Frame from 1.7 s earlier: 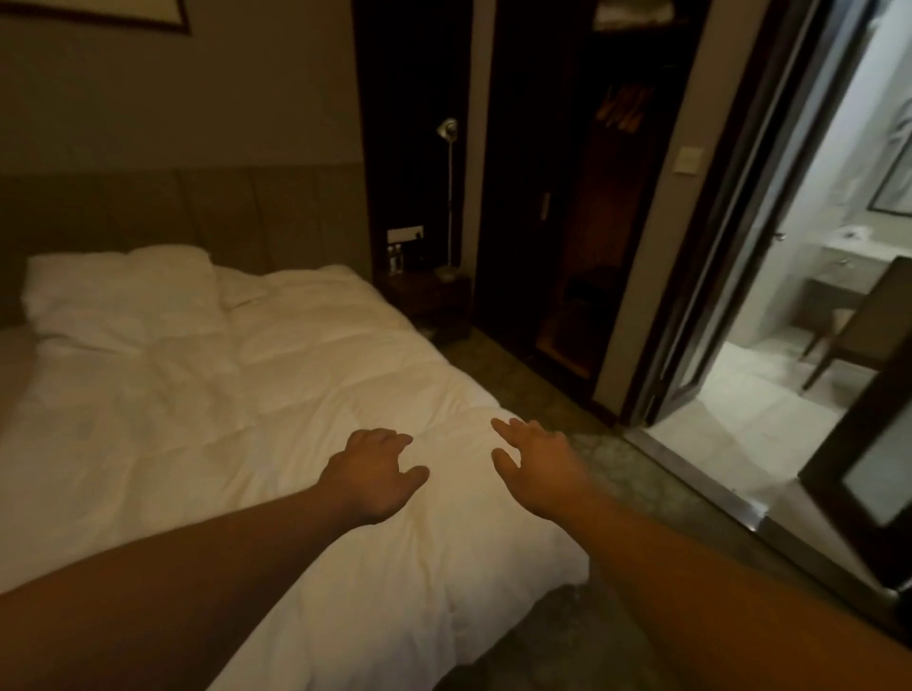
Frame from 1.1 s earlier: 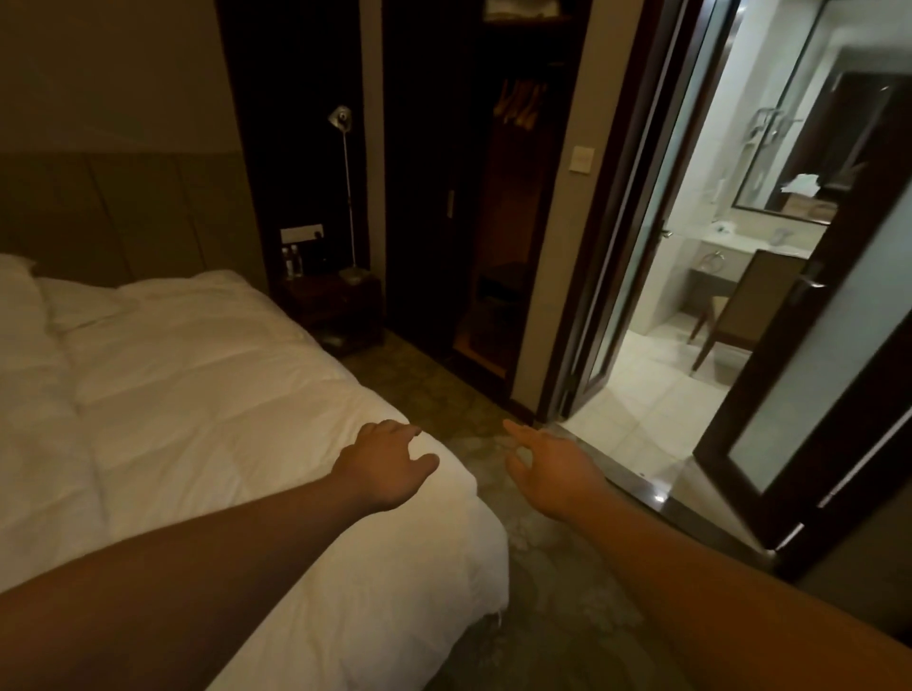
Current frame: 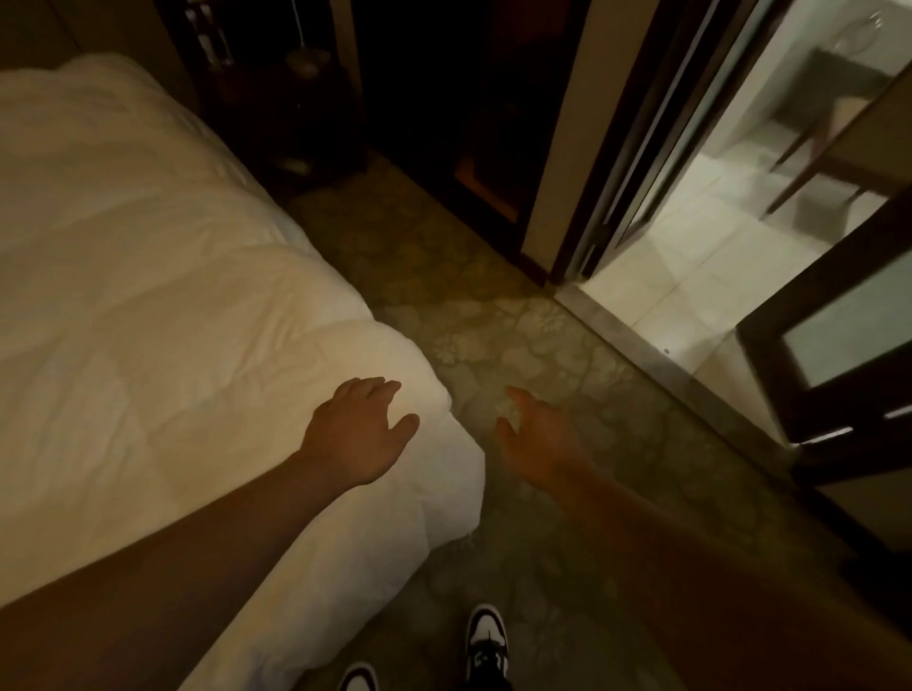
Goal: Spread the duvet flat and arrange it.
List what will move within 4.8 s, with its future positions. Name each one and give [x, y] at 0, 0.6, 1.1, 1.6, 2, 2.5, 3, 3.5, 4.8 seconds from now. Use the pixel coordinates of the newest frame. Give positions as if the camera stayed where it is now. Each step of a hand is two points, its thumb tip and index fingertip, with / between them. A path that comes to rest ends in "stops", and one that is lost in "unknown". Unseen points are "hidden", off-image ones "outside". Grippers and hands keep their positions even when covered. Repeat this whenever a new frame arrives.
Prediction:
white quilted duvet: [157, 335] [157, 335] [157, 335] [337, 414] [314, 399] [173, 403] outside outside outside
left hand: [415, 408]/[397, 371] [467, 427]/[450, 408] [452, 461]/[437, 446] [471, 469]/[446, 442] [492, 464]/[458, 443] [362, 439]/[363, 442] [187, 501]/[188, 490] outside unknown
right hand: [498, 412]/[511, 385] [503, 446]/[514, 429] [473, 449]/[479, 454] [466, 446]/[466, 451] [460, 425]/[457, 439] [426, 397]/[447, 376] [213, 467]/[232, 428] outside unknown

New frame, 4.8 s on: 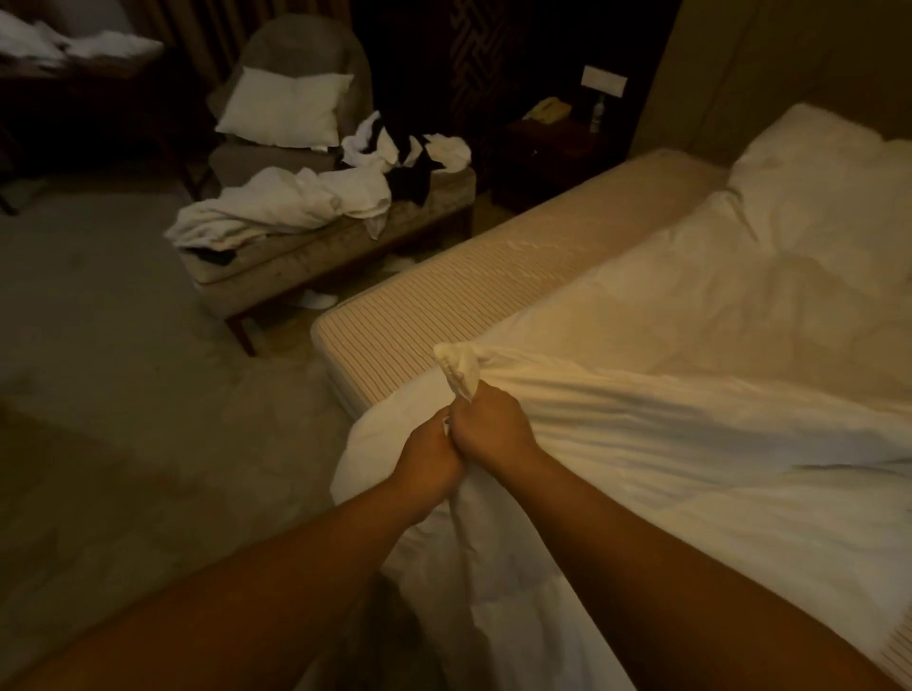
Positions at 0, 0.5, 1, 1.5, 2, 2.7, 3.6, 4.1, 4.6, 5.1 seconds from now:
white quilted duvet: [698, 385] [518, 368] [418, 398] [708, 225] stops
right hand: [457, 394]/[458, 401] [317, 382]/[335, 383] [239, 452]/[280, 444] [254, 433]/[295, 431] [288, 259]/[329, 265] [375, 89]/[410, 95] outside [544, 14]/[570, 18] [647, 49]/[673, 55] [731, 129]/[754, 141]

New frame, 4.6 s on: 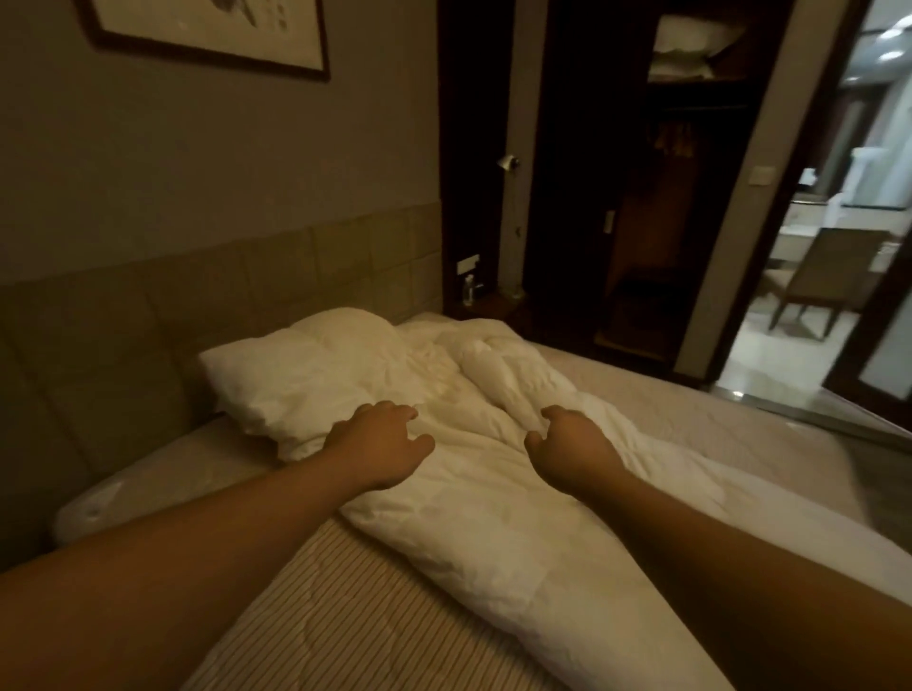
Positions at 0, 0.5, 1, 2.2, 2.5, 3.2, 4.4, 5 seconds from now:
white quilted duvet: [499, 456] [499, 456] [499, 456] [545, 478] [484, 451] [440, 424] [388, 397] [346, 387]
left hand: [435, 433]/[416, 403] [486, 383]/[483, 370] [552, 422]/[551, 414] [514, 510]/[508, 512] [494, 556]/[494, 548] [438, 448]/[427, 432] [373, 382]/[369, 374] [332, 392]/[330, 394]
right hand: [529, 427]/[544, 403] [559, 394]/[583, 384] [632, 451]/[656, 447] [546, 500]/[548, 518] [490, 461]/[511, 477] [423, 480]/[420, 476] [352, 418]/[354, 405] [368, 357]/[374, 371]

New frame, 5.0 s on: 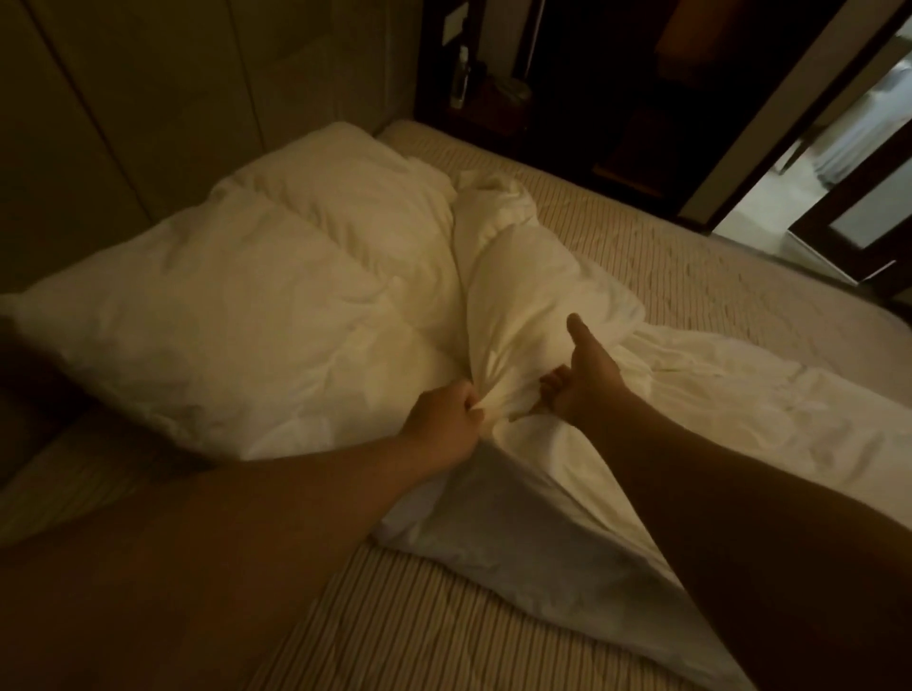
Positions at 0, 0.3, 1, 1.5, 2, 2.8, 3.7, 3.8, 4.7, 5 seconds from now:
white quilted duvet: [492, 385] [484, 365] [495, 311] [437, 312] [387, 267] [404, 338] outside stops
left hand: [478, 410]/[474, 416] [455, 360]/[457, 373] [398, 290]/[390, 300] [329, 337]/[318, 342] [76, 221]/[80, 266] [169, 345]/[152, 361] [402, 487]/[378, 474] [435, 492]/[409, 465] unknown
right hand: [554, 322]/[560, 348] [514, 309]/[518, 286] [446, 321]/[431, 325] [421, 214]/[418, 227] [135, 318]/[92, 280] [371, 413]/[412, 405] [532, 569]/[539, 501] [573, 575]/[580, 509] unknown

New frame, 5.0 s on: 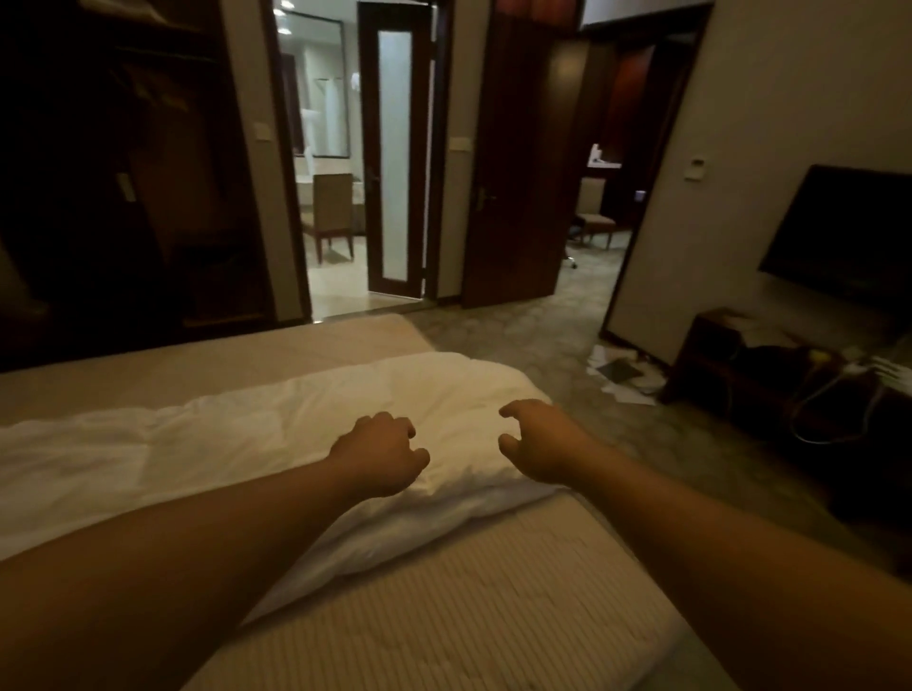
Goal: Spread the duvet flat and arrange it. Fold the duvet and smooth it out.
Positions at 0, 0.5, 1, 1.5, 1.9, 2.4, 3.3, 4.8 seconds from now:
white quilted duvet: [256, 449] [256, 449] [256, 449] [256, 449] [256, 449] [256, 449] [256, 449] [520, 415]
left hand: [428, 446]/[412, 427] [560, 377]/[542, 366] [633, 360]/[613, 355] [697, 344]/[675, 349] [680, 332]/[663, 338] [601, 312]/[583, 315] [587, 365]/[576, 376] [565, 424]/[567, 434]
right hand: [496, 434]/[499, 406] [624, 379]/[621, 361] [682, 365]/[676, 350] [746, 343]/[730, 332] [719, 323]/[705, 314] [631, 291]/[618, 285] [574, 332]/[554, 328] [545, 408]/[537, 413]

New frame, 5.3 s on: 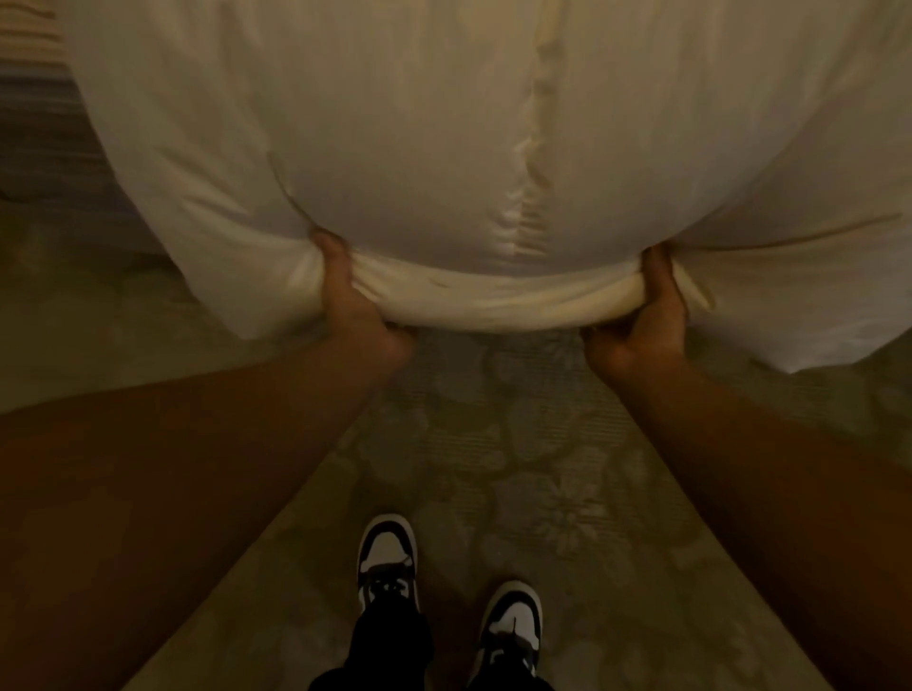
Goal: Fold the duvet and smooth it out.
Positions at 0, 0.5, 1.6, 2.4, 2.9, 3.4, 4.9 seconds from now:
white quilted duvet: [513, 142] [526, 111] outside outside outside outside outside
left hand: [331, 215]/[392, 230] [345, 184]/[399, 186] unknown
right hand: [640, 233]/[616, 241] [641, 206]/[605, 202] unknown

